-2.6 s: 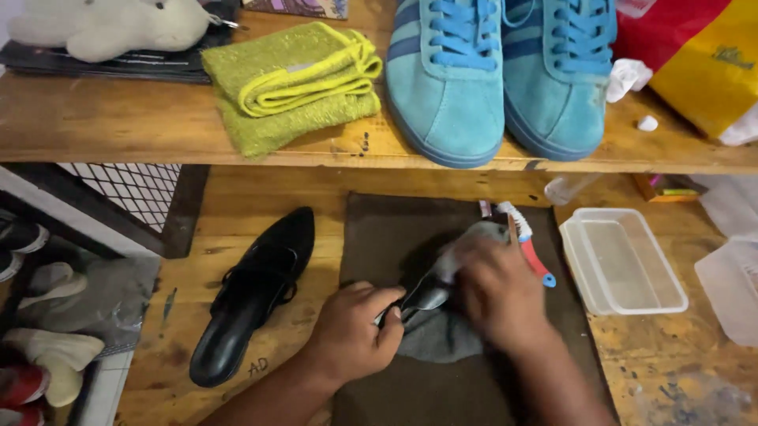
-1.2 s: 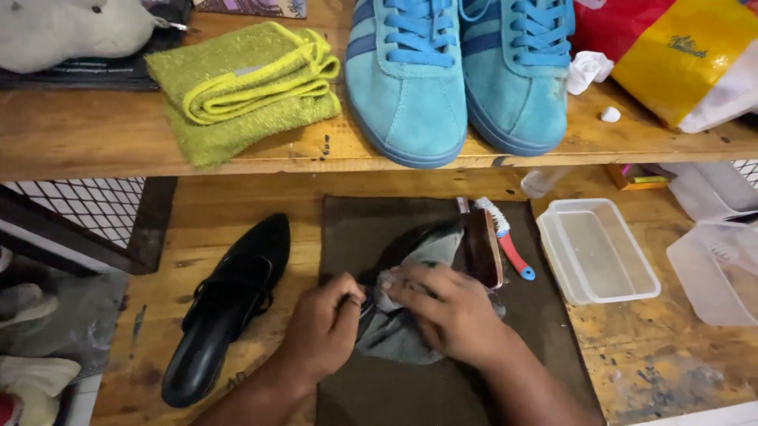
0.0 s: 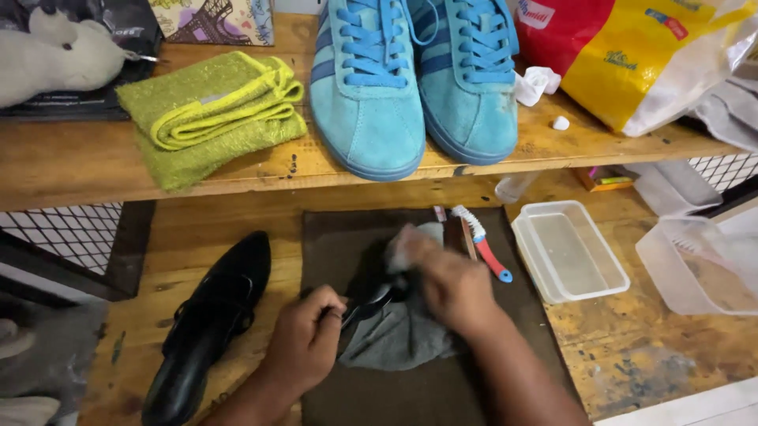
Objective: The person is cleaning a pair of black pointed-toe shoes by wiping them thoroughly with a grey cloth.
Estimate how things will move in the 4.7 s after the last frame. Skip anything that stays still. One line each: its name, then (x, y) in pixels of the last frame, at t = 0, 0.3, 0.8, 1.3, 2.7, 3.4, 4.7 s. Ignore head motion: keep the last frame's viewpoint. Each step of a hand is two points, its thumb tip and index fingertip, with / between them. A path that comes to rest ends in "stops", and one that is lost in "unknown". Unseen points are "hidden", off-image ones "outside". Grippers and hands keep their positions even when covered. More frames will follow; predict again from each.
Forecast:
black pointed-toe mule shoe: (379, 288) (378, 293) (396, 279) (374, 273) (353, 256) (342, 258) (349, 254)
grey cloth: (400, 317) (402, 320) (449, 300) (409, 306) (399, 325) (384, 313) (379, 321)
left hand: (336, 316)/(344, 317) (332, 314)/(343, 317) (324, 310)/(334, 318) (316, 301)/(325, 307) (305, 296)/(332, 280) (307, 295)/(328, 279) (325, 288)/(342, 284)
right hand: (434, 270)/(413, 238) (434, 273)/(413, 236) (513, 241)/(519, 215) (438, 284)/(415, 255) (440, 290)/(439, 278) (347, 355)/(327, 339) (353, 369)/(340, 360)

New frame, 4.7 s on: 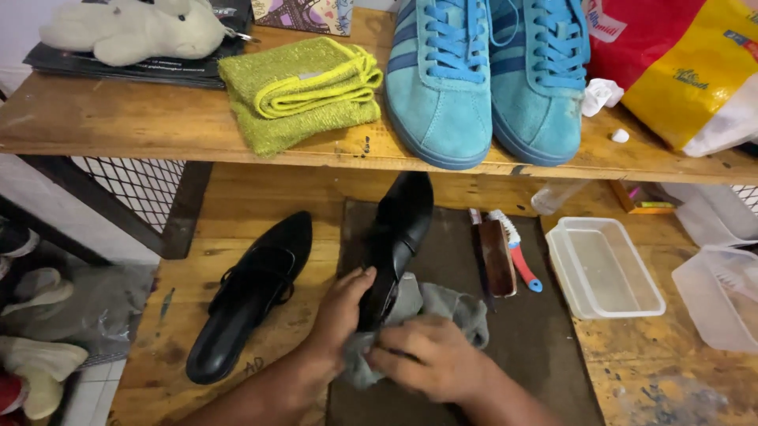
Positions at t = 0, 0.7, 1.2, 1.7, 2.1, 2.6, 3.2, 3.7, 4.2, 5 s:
black pointed-toe mule shoe: (393, 246) (392, 243) (363, 247) (367, 238) (329, 245) (310, 265) (308, 265) (306, 260) (325, 261) (305, 262)
grey cloth: (424, 312) (423, 309) (400, 320) (408, 322) (420, 319) (405, 316) (409, 321) (410, 323) (421, 322) (429, 317)
left hand: (368, 276)/(383, 275) (368, 268)/(387, 279) (355, 263)/(383, 255) (352, 271)/(379, 246) (364, 287)/(380, 263) (383, 298)/(386, 262) (370, 285)/(356, 250) (353, 278)/(345, 243) (338, 273)/(361, 252) (355, 276)/(355, 253)
right hand: (395, 356)/(384, 345) (391, 348)/(382, 338) (414, 326)/(409, 306) (426, 316)/(423, 298) (442, 304)/(441, 290) (417, 311)/(415, 297) (422, 316)/(419, 297) (421, 316)/(427, 293) (442, 314)/(455, 295) (461, 308)/(462, 293)

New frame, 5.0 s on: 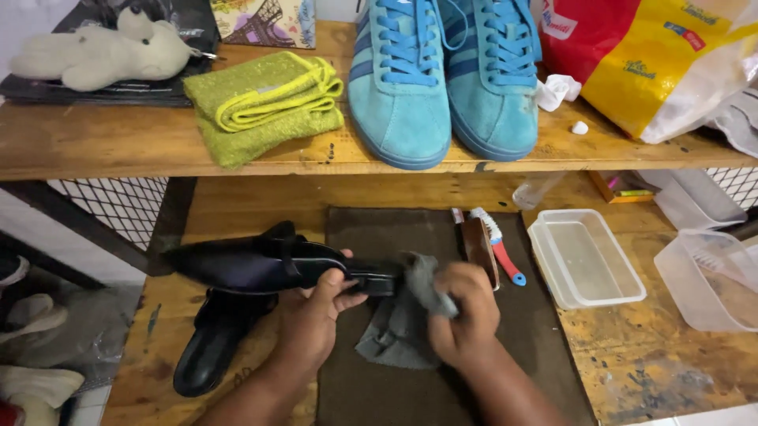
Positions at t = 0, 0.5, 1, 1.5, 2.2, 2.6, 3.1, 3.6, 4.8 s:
black pointed-toe mule shoe: (284, 267) (291, 262) (317, 247) (370, 261) (375, 276) stops
grey cloth: (406, 312) (387, 319) (395, 323) (423, 306) (395, 310) (400, 308) (421, 302) (377, 310) (404, 300)
left hand: (334, 278)/(334, 255) (357, 289)/(347, 275) (282, 286)/(330, 243) (320, 276)/(376, 281) (342, 276)/(375, 272) (342, 279)/(375, 285) (341, 274)/(379, 287) (337, 272)/(372, 271) (342, 275)/(376, 276)
right hand: (437, 302)/(436, 287) (389, 321)/(394, 283) (385, 328)/(380, 299) (446, 292)/(446, 264) (383, 351)/(366, 325) (380, 348)/(366, 323) (441, 281)/(457, 269) (370, 332)/(357, 306) (383, 339)/(371, 329)

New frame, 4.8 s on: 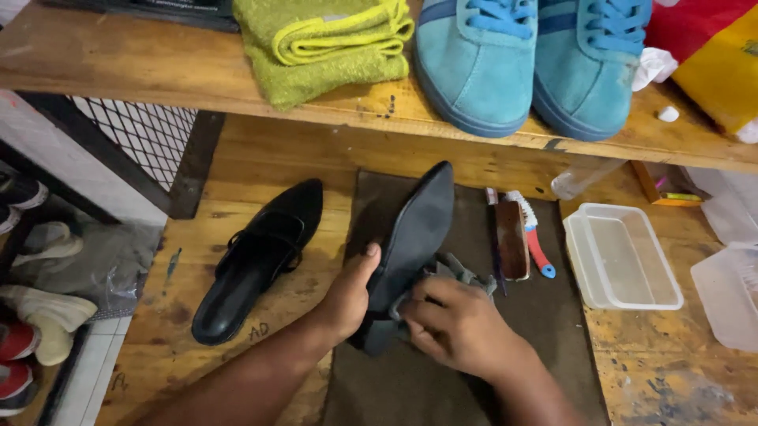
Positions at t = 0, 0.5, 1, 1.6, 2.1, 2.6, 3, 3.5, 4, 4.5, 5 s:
black pointed-toe mule shoe: (406, 252) (407, 255) (409, 253) (413, 247) (416, 248) (412, 245) (391, 254) (220, 204) (215, 196) (217, 198) (211, 215)
grey cloth: (441, 284) (470, 274) (466, 269) (439, 279) (440, 290) (418, 333) (417, 370) (425, 398) (434, 399) (438, 408) (441, 398)
left hand: (372, 248)/(407, 254) (366, 264)/(387, 264) (371, 254)/(396, 263) (372, 251)/(391, 280) (373, 253)/(392, 275) (385, 262)/(393, 268) (372, 282)/(359, 246) (241, 226)/(201, 212) (240, 222)/(196, 207) (245, 224)/(201, 212) (266, 262)/(224, 236)
right hand: (412, 322)/(402, 309) (416, 321)/(406, 315) (426, 316)/(417, 303) (416, 298)/(411, 284) (420, 299)/(416, 283) (431, 297)/(427, 280) (430, 299)/(427, 281) (429, 304)/(426, 288) stops

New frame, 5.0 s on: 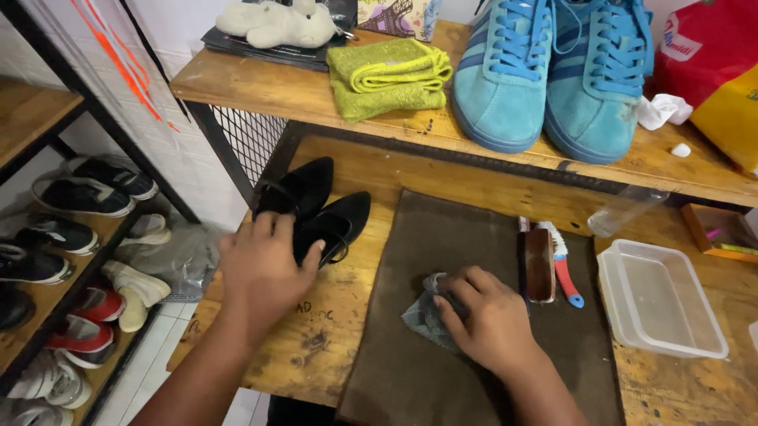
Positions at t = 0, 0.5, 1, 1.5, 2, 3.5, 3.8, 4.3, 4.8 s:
black pointed-toe mule shoe: (281, 204) (305, 189) (310, 188) (305, 196) (289, 210) stops
black pointed-toe mule shoe: (324, 238) (324, 238) (324, 238) (324, 238) (329, 236) (419, 281) (443, 292) (458, 293) (470, 289)
grey cloth: (430, 310) (430, 311) (430, 308) (430, 310) (433, 303) (482, 318) stops
left hand: (315, 244)/(287, 221) (311, 205)/(309, 177) (312, 209)/(321, 186) (308, 183)/(299, 179) (334, 265)/(312, 219) (402, 283)/(407, 273) (417, 270)/(430, 268) (420, 275)/(447, 264) (425, 305)/(459, 327)
right hand: (443, 300)/(444, 286) (442, 300)/(443, 284) (442, 300)/(443, 286) (442, 300)/(444, 286) (424, 333)/(438, 275) (464, 300)/(478, 252) (497, 295)/(511, 253) (500, 296)/(507, 263) (517, 289)/(523, 258)

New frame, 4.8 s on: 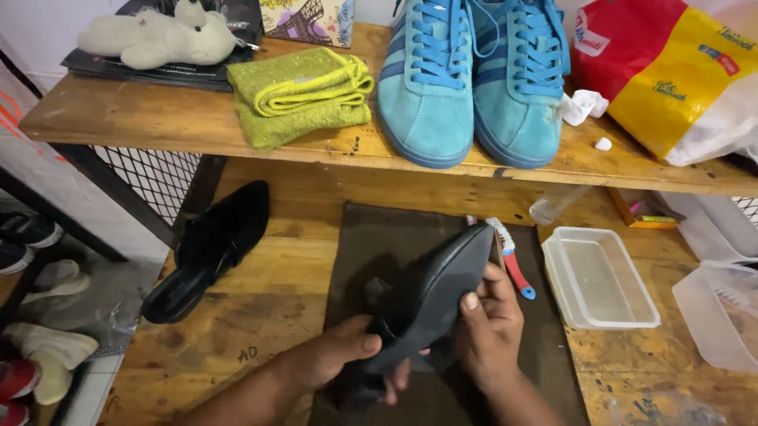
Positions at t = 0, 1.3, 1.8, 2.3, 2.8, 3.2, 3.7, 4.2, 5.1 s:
black pointed-toe mule shoe: (420, 308) (407, 278) (410, 280) (410, 282) (394, 294) (404, 276) (392, 294) (388, 285) (390, 286)
grey cloth: (436, 355) (411, 304) (401, 279) (384, 292) (405, 265) (385, 280) (405, 264) (418, 251) (428, 247)
left hand: (372, 338)/(413, 351) (376, 307)/(391, 292) (379, 310)/(394, 300) (376, 316)/(389, 307) (371, 309)/(383, 290) (368, 308)/(385, 291) (371, 302)/(387, 288) (364, 298)/(379, 295) (366, 299)/(383, 281)
right hand: (468, 299)/(470, 264) (423, 323)/(440, 310) (410, 304)/(409, 281) (405, 317)/(400, 296) (425, 297)/(424, 273) (412, 310)/(398, 288) (429, 298)/(420, 273) (433, 275)/(434, 251) (439, 285)/(434, 253)

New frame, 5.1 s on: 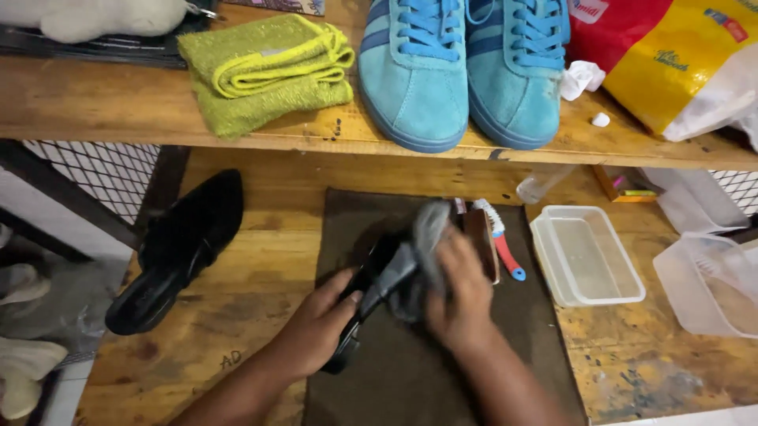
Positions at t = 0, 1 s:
black pointed-toe mule shoe: (379, 284) (381, 269)
grey cloth: (424, 254) (410, 271)
left hand: (354, 300)/(370, 278) (358, 310)/(351, 254)

